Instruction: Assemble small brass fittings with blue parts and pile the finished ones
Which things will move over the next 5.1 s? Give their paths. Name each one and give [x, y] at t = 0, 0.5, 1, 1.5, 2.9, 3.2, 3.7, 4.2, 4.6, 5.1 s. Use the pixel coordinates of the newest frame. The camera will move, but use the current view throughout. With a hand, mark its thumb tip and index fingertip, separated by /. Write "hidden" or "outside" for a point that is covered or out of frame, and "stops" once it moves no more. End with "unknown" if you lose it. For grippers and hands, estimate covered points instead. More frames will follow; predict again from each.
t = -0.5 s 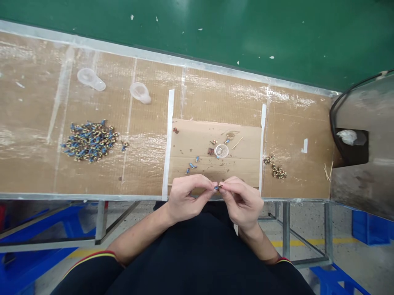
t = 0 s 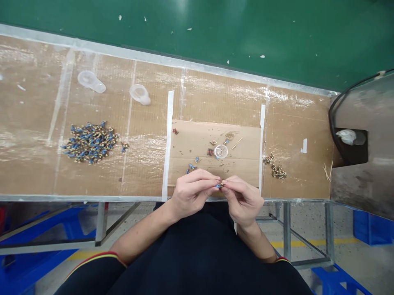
small blue part: [219, 187] [193, 172] hidden hidden hidden hidden hidden hidden hidden hidden
small blue part: [198, 160] [198, 160] [198, 160] hidden [214, 177] [213, 178] [207, 181] [208, 182] [204, 175] [206, 174]
wooden toothpick: hidden hidden hidden hidden [229, 178] [227, 180] [221, 157] [222, 156] [223, 156] [236, 159]
left hand: [217, 187]/[223, 186] [188, 171]/[192, 172] [180, 157]/[179, 163] [199, 159]/[194, 164] [211, 178]/[216, 181] [210, 178]/[215, 181] [208, 182]/[208, 185] [208, 184]/[206, 185] [206, 175]/[203, 176] [205, 177]/[206, 176]
right hand: [222, 187]/[218, 186] [219, 180]/[217, 168] [232, 141]/[231, 138] [220, 140]/[218, 142] [236, 177]/[237, 180] [239, 176]/[238, 178] [224, 160]/[221, 154] [270, 164]/[271, 160] [221, 161]/[221, 156] [242, 160]/[240, 161]

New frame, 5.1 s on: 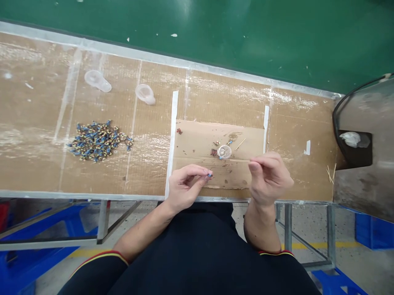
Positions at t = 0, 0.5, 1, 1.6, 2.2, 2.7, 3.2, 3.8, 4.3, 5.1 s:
small blue part: [210, 174] [215, 179] [215, 180] [216, 181] [212, 182] [211, 178] [210, 180] [217, 184] [220, 188] [219, 194]
small brass fitting: hidden hidden hidden hidden hidden hidden hidden [260, 174] [225, 187] [223, 194]
wooden toothpick: [241, 160] [229, 181] [229, 182] [228, 184] [225, 156] [225, 155] [225, 155] [225, 155] [225, 155] hidden
left hand: [209, 177]/[209, 176] [212, 180]/[214, 176] [213, 180]/[215, 177] [214, 181]/[216, 179] [212, 184]/[211, 184] [213, 180]/[209, 182] [213, 183]/[208, 183] [219, 187]/[216, 190] [219, 190]/[219, 189] [219, 194]/[217, 198]
right hand: [246, 160]/[244, 162] [239, 183]/[236, 182] [237, 183]/[235, 183] [236, 184]/[234, 185] [231, 157]/[227, 155] [294, 168]/[292, 164] [277, 157]/[272, 155] [259, 172]/[259, 173] [227, 186]/[222, 188] [223, 192]/[220, 194]

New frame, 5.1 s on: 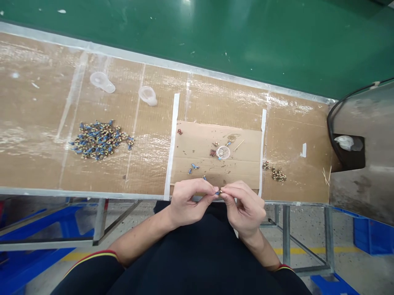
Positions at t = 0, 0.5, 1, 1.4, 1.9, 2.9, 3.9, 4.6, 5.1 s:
small blue part: [217, 193] [153, 152] hidden hidden hidden hidden hidden hidden hidden
small brass fitting: [221, 193] [155, 153] hidden hidden hidden hidden hidden hidden hidden
small blue part: [193, 166] [193, 166] [192, 165] [190, 165] [188, 164] [204, 174] [209, 178] [207, 179] [209, 175]
wooden toothpick: hidden hidden hidden hidden hidden [246, 172] [222, 182] [227, 151] [229, 155]
left hand: [217, 193]/[216, 197] [154, 154]/[152, 158] [193, 168]/[199, 168] [192, 164]/[196, 168] [189, 160]/[193, 159] [204, 175]/[200, 171] [209, 176]/[206, 179] stops
right hand: [222, 191]/[218, 192] [260, 169]/[254, 161] [233, 157]/[232, 154] [234, 157]/[232, 153] [216, 155]/[214, 154] [254, 175]/[252, 181] [231, 181]/[231, 186] [233, 147]/[233, 154] [236, 153]/[235, 160]

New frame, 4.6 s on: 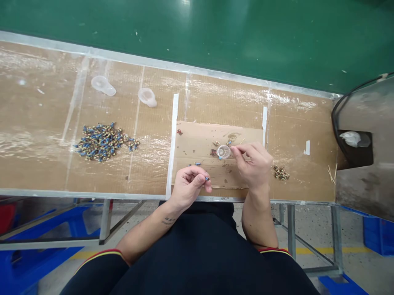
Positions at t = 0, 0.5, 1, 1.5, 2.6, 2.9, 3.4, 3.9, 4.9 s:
small blue part: [207, 179] [209, 175] [212, 180] [211, 180] [214, 176] [210, 176] [217, 180] [217, 182] [221, 184]
small brass fitting: hidden hidden hidden hidden hidden [268, 165] [228, 178] [221, 180] [224, 183]
wooden toothpick: [228, 150] [230, 154] [226, 184] [225, 183] hidden hidden hidden hidden hidden
left hand: [205, 176]/[207, 179] [208, 173]/[206, 177] [213, 179]/[211, 182] [213, 178]/[210, 182] [216, 177]/[212, 177] [213, 178]/[209, 177] [217, 183]/[214, 182] [216, 184]/[217, 184] [218, 187]/[221, 182]
right hand: [234, 146]/[234, 153] [236, 152]/[236, 159] [238, 180]/[237, 185] [233, 181]/[233, 186] [273, 164]/[271, 159] [271, 160]/[268, 163] [227, 180]/[227, 180] [221, 180]/[220, 182] [222, 182]/[223, 185]

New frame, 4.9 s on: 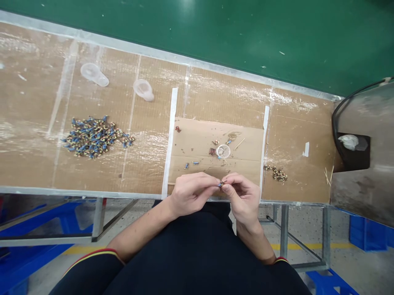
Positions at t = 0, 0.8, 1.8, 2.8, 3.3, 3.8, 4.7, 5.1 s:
left hand: [217, 188]/[220, 184] [217, 188]/[222, 188] [151, 145]/[146, 160] [183, 163]/[193, 167] [187, 168]/[193, 166] [181, 161]/[186, 163] [187, 166]/[185, 162] [188, 168]/[182, 167]
right hand: [220, 183]/[221, 186] [220, 187]/[218, 190] [244, 170]/[241, 167] [233, 145]/[230, 145] [231, 143]/[228, 144] [243, 142]/[240, 141] [217, 156]/[217, 158] [225, 149]/[225, 155]

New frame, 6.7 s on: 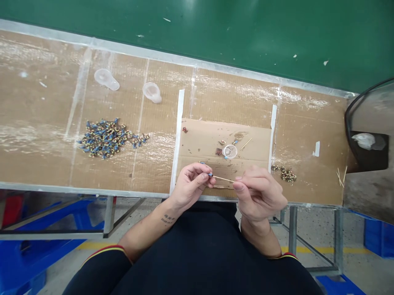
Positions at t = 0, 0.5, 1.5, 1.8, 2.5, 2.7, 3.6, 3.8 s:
small blue part: [210, 175] [211, 174] [211, 176] [211, 175] [191, 165] stops
wooden toothpick: [225, 179] [224, 179] [225, 180] [232, 181] [252, 154] [253, 156] [266, 165] [242, 153]
left hand: [210, 175]/[207, 173] [210, 176]/[208, 174] [211, 176]/[209, 174] [210, 175]/[208, 174] [191, 166]/[187, 163] stops
right hand: [235, 180]/[234, 182] [236, 180]/[233, 183] [235, 181]/[234, 183] [244, 182]/[243, 183] [261, 154]/[258, 157] [261, 157]/[259, 160] [274, 166]/[270, 167] [251, 154]/[249, 157]

